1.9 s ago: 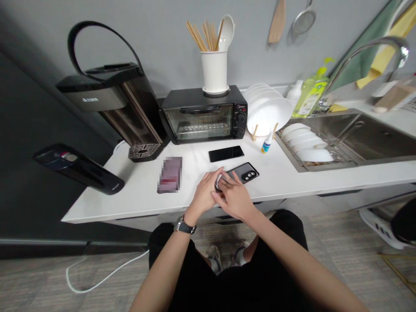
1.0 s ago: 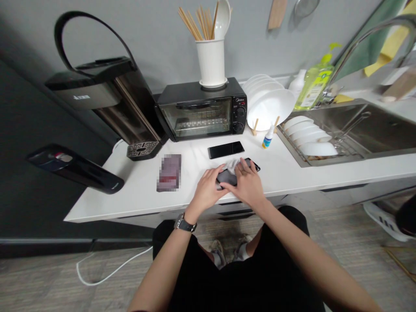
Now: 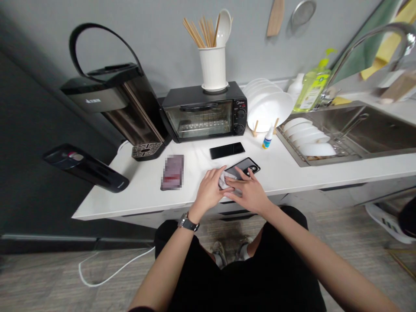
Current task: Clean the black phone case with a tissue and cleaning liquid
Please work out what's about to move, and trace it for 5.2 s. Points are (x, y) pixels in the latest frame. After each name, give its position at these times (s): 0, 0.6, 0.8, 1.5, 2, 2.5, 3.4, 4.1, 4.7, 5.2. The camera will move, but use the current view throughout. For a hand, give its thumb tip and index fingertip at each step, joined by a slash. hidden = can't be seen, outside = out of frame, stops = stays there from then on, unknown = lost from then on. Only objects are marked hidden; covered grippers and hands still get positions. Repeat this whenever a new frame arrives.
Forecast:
white tissue: (224, 180) (224, 179) (242, 163) (230, 175) (228, 175) (224, 178) (241, 169) (268, 154) (250, 154) (210, 179)
left hand: (230, 187)/(227, 167) (229, 186)/(227, 167) (233, 188)/(227, 166) (230, 187)/(226, 165) (231, 186)/(226, 165) (229, 185)/(226, 165) (231, 186)/(225, 162) (226, 177)/(218, 166) (226, 177)/(228, 175) (218, 181)/(225, 176)
right hand: (223, 195)/(223, 181) (222, 193)/(224, 179) (237, 173)/(243, 161) (225, 189)/(230, 175) (225, 190)/(230, 176) (220, 190)/(222, 178) (242, 175)/(242, 167) (278, 153)/(272, 159) (259, 160)/(254, 155) (221, 186)/(211, 176)

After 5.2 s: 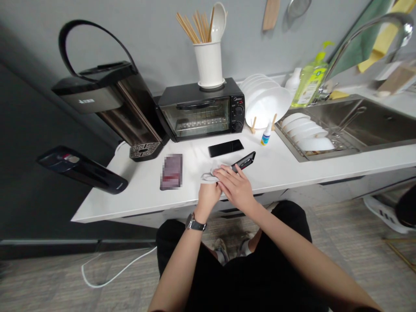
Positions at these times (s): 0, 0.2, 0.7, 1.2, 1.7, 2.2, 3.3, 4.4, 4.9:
white tissue: (210, 177) (223, 174) (248, 153) (224, 170) (247, 154) (209, 182) (209, 180) (230, 165) (227, 171)
left hand: (218, 179)/(224, 174) (223, 177)/(227, 177) (225, 175)/(226, 174) (223, 177)/(225, 178) (226, 176)/(226, 175) (219, 180)/(221, 179) (219, 180)/(221, 176) (224, 176)/(227, 174) (223, 176)/(225, 177)
right hand: (221, 184)/(211, 174) (235, 173)/(226, 165) (234, 168)/(236, 154) (229, 177)/(227, 162) (243, 166)/(244, 151) (224, 187)/(213, 174) (221, 190)/(211, 174) (233, 179)/(229, 162) (235, 181)/(227, 162)

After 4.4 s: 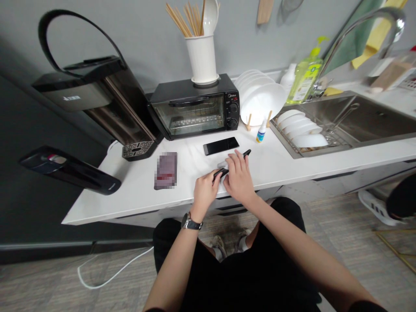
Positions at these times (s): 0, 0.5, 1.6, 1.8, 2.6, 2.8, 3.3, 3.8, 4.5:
white tissue: (225, 163) (222, 169) (217, 176) (230, 161) (215, 176) (216, 177) (240, 154) (214, 175) (237, 153)
left hand: (220, 174)/(222, 173) (218, 175)/(220, 176) (215, 178)/(219, 179) (221, 174)/(223, 171) (214, 178)/(219, 178) (214, 178)/(218, 181) (220, 174)/(222, 171) (213, 178)/(219, 179) (220, 174)/(222, 171)
right hand: (228, 177)/(224, 160) (230, 179)/(222, 161) (225, 184)/(215, 168) (237, 171)/(231, 155) (218, 186)/(212, 169) (222, 185)/(212, 169) (242, 163)/(241, 149) (219, 185)/(214, 166) (240, 162)/(239, 151)

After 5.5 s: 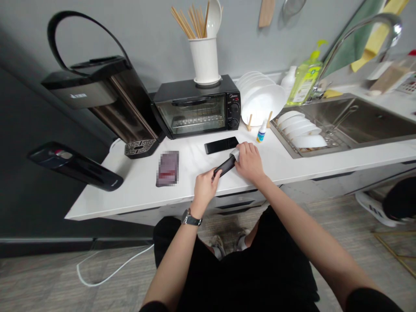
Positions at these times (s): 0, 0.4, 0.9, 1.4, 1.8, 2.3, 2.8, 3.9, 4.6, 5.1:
phone in black case: (229, 164) (230, 162) (234, 162) (230, 162) (222, 154) (234, 153) (231, 157) (229, 160) (228, 160) (231, 158)
white tissue: (235, 153) (240, 148) (214, 172) (246, 152) (246, 152) (253, 149) (236, 152) (228, 151) (225, 147) (230, 144)
left hand: (221, 171)/(221, 171) (221, 171)/(221, 171) (215, 176)/(218, 178) (221, 172)/(221, 174) (216, 151)/(214, 150) (231, 160)/(231, 164) (228, 160)/(230, 165) (226, 161)/(227, 168) (226, 160)/(227, 168) (229, 160)/(229, 166)
right hand: (239, 160)/(237, 149) (247, 158)/(242, 147) (219, 182)/(210, 169) (249, 158)/(244, 150) (252, 159)/(245, 150) (258, 151)/(252, 155) (242, 157)/(231, 140) (229, 142)/(223, 138) (231, 146)/(224, 139) (236, 138)/(229, 136)

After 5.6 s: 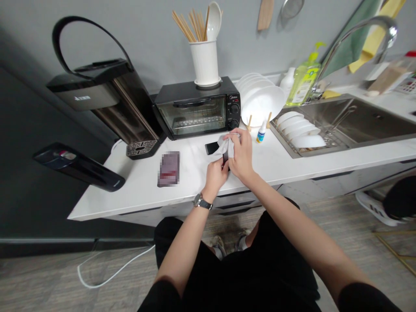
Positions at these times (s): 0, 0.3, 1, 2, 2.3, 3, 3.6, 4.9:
white tissue: (222, 148) (224, 150) (226, 145) (232, 140) (231, 142) (231, 144) (227, 147) (218, 155)
right hand: (230, 148)/(222, 138) (225, 147)/(217, 143) (235, 139)/(226, 136) (239, 134)/(233, 143) (238, 137)/(229, 133) (232, 135)/(229, 143) (224, 144)/(220, 145) (215, 148)/(212, 151)

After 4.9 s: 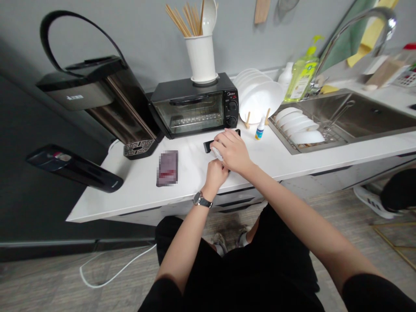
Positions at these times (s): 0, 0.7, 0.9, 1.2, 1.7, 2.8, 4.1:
phone in black case: (229, 149) (233, 154) (230, 155) (230, 160) (234, 154) stops
white tissue: (217, 153) (236, 134) (227, 140) (224, 150) (232, 138) stops
left hand: (226, 163)/(228, 169) (231, 159)/(233, 159) (230, 160)/(230, 164) stops
right hand: (213, 146)/(210, 149) (238, 122)/(232, 134) (229, 132)/(224, 138) (218, 145)/(217, 147) (240, 121)/(233, 135) (235, 125)/(229, 135) (234, 122)/(230, 139)

